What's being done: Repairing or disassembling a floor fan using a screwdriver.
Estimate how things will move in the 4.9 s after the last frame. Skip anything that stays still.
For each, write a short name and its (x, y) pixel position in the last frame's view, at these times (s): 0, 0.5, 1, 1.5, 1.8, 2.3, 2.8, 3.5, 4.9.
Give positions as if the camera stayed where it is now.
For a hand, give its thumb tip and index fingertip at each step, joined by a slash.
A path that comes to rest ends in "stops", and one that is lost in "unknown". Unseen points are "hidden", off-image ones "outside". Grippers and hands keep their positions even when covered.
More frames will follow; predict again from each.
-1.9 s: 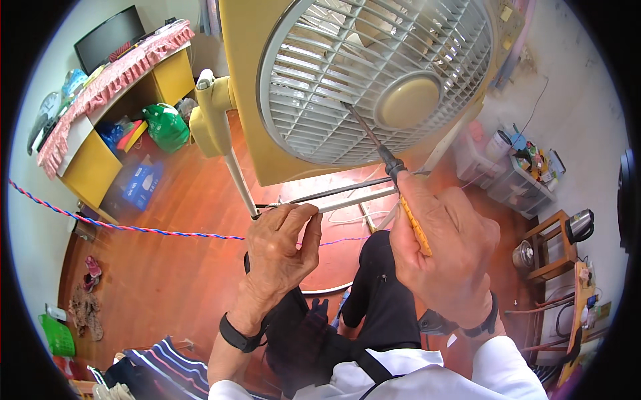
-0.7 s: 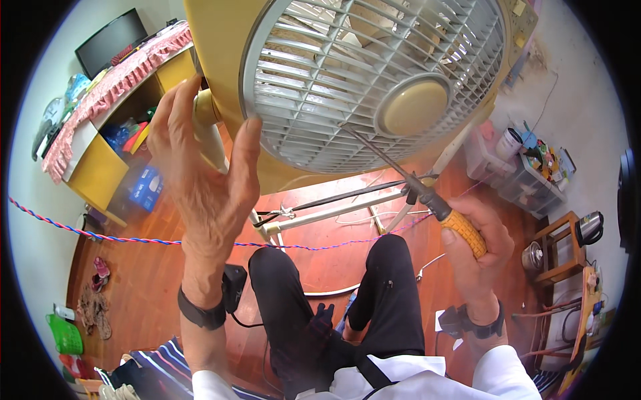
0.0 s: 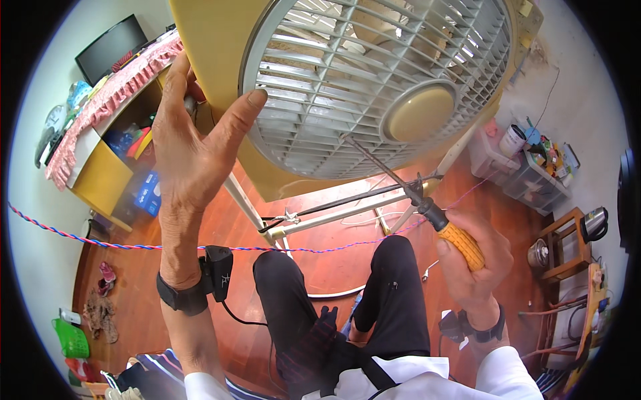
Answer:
screwdriver with orange and black handle: (423, 203) (382, 166) (396, 186) (417, 207) (439, 218) (420, 206) (422, 217) (423, 209) (414, 177)
left hand: (261, 95)/(208, 56) (253, 94)/(220, 66) (248, 94)/(224, 71) (246, 87)/(220, 74) (242, 92)/(217, 76) (247, 89)/(220, 74) stops
right hand: (439, 242)/(449, 215) (394, 184)/(396, 155) (405, 208)/(407, 181) (429, 247)/(440, 219) (447, 251)/(466, 227) (432, 243)/(447, 216) (432, 246)/(448, 219) (438, 241)/(450, 214) (440, 197)/(432, 180)

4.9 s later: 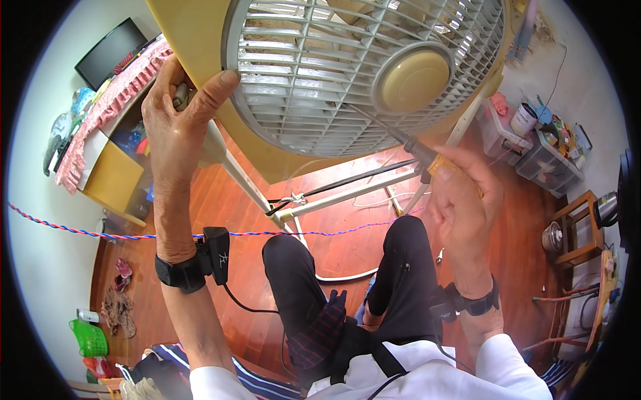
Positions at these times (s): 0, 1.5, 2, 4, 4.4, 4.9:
screwdriver with orange and black handle: (415, 150) (402, 149) (417, 184) (409, 262) (407, 268) (418, 197)
left hand: (238, 72)/(214, 64) (241, 81)/(207, 58) (244, 79)/(205, 59) (311, 115)/(303, 113) (305, 116)/(306, 110) (284, 133)/(285, 106)
right hand: (443, 169)/(433, 153) (412, 178)/(421, 148) (424, 220)/(441, 191) (421, 269)/(420, 263) (421, 276)/(419, 271) (431, 232)/(444, 206)

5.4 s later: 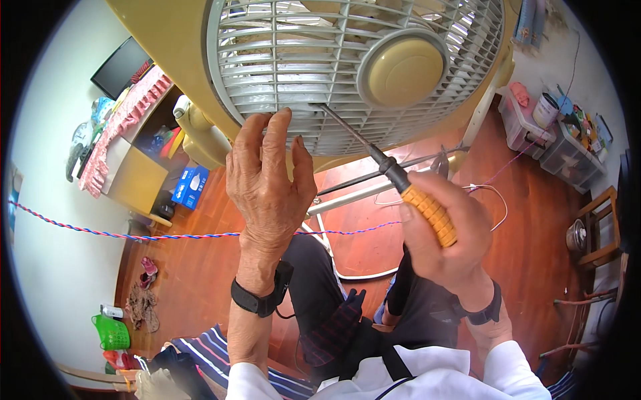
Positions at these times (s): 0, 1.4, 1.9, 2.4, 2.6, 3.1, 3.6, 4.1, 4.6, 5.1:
screwdriver with orange and black handle: (395, 174) (392, 166) (389, 185) (391, 228) (395, 236) (399, 201) (377, 186) (357, 190) (351, 182) (350, 177)
small dark screw: (312, 106) (311, 105) (299, 128) (310, 200) hidden hidden hidden hidden hidden hidden
left hand: (289, 140)/(286, 113) (296, 137)/(291, 106) (298, 148)/(291, 123) (303, 204)/(301, 202) (303, 227)/(300, 224) (336, 253)/(333, 255) (303, 235)/(298, 223) (218, 106)/(189, 84) (231, 90)/(208, 81) (240, 90)/(211, 90)
right hand: (410, 208)/(419, 176) (409, 195)/(415, 167) (414, 213)/(414, 184) (414, 247)/(413, 226) (418, 254)/(417, 234) (420, 223)/(423, 198) (395, 210)/(396, 184) (366, 209)/(362, 186) (356, 202)/(352, 185) (356, 195)/(350, 182)

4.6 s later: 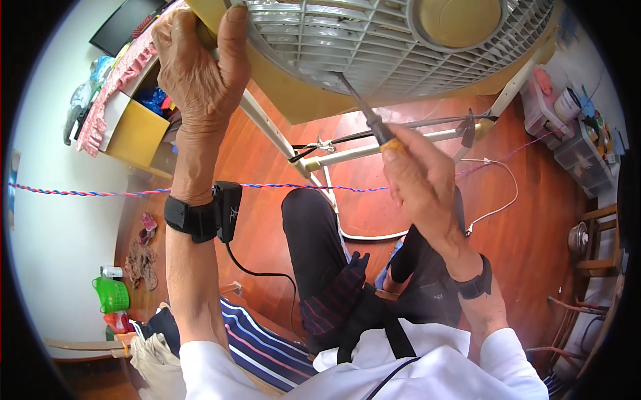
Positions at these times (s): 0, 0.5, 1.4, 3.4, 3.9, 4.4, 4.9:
screwdriver with orange and black handle: (379, 130) (378, 124) (407, 158) (375, 146) (406, 136) (399, 99) (390, 117)
left hand: (244, 13)/(216, 7) (256, 12)/(219, 16) (253, 16)/(216, 23) (248, 5)/(222, 9) (240, 14)/(214, 17) stops
right hand: (384, 153)/(378, 134) (384, 145)/(376, 131) (417, 190)/(408, 168) (393, 168)/(380, 162) (423, 167)/(409, 146) (416, 130)/(399, 118) (407, 143)/(393, 125)

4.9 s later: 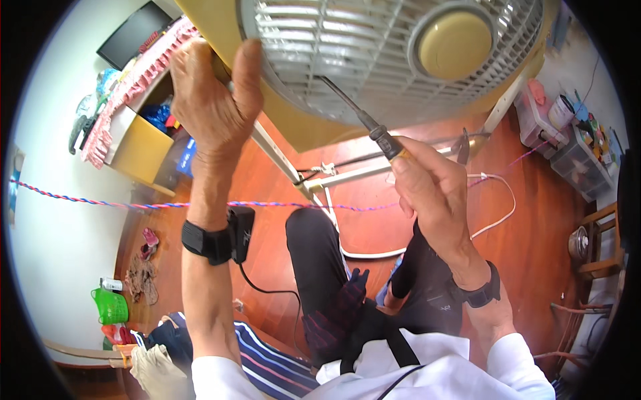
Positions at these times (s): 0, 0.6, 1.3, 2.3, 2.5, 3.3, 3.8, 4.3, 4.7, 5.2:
screwdriver with orange and black handle: (384, 140) (434, 151) (436, 152) (427, 154) (436, 175) (440, 150) (442, 154) (451, 177) (422, 124) (425, 146)
left hand: (261, 43)/(225, 45) (259, 49)/(225, 52) (262, 47)/(229, 50) (269, 47)/(230, 51) (271, 48)/(230, 51) (280, 44)/(233, 46) (272, 39)/(231, 42) (273, 43)/(233, 46) (270, 41)/(231, 48) (276, 42)/(229, 54)
right hand: (399, 164)/(387, 147) (450, 178)/(438, 156) (451, 181)/(442, 155) (444, 187)/(425, 173) (458, 201)/(427, 190) (459, 177)/(445, 141) (442, 204)/(446, 146) (459, 225)/(462, 179) (442, 163)/(432, 108) (430, 167)/(419, 125)

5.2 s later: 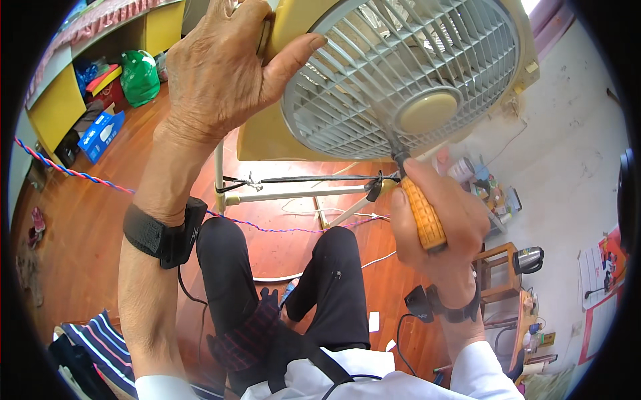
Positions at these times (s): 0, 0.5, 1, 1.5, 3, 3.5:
screwdriver with orange and black handle: (407, 175) (409, 179) (410, 197) (402, 201) (422, 194) (406, 172)
left hand: (317, 43)/(264, 25) (315, 43)/(267, 24) (314, 42)/(274, 20) (314, 41)/(266, 22) (299, 39)/(266, 19) (316, 63)/(268, 23)
right hand: (403, 191)/(410, 159) (417, 204)/(435, 176) (412, 237)/(422, 206) (399, 238)/(411, 208) (421, 234)/(438, 201) (402, 191)/(418, 164)

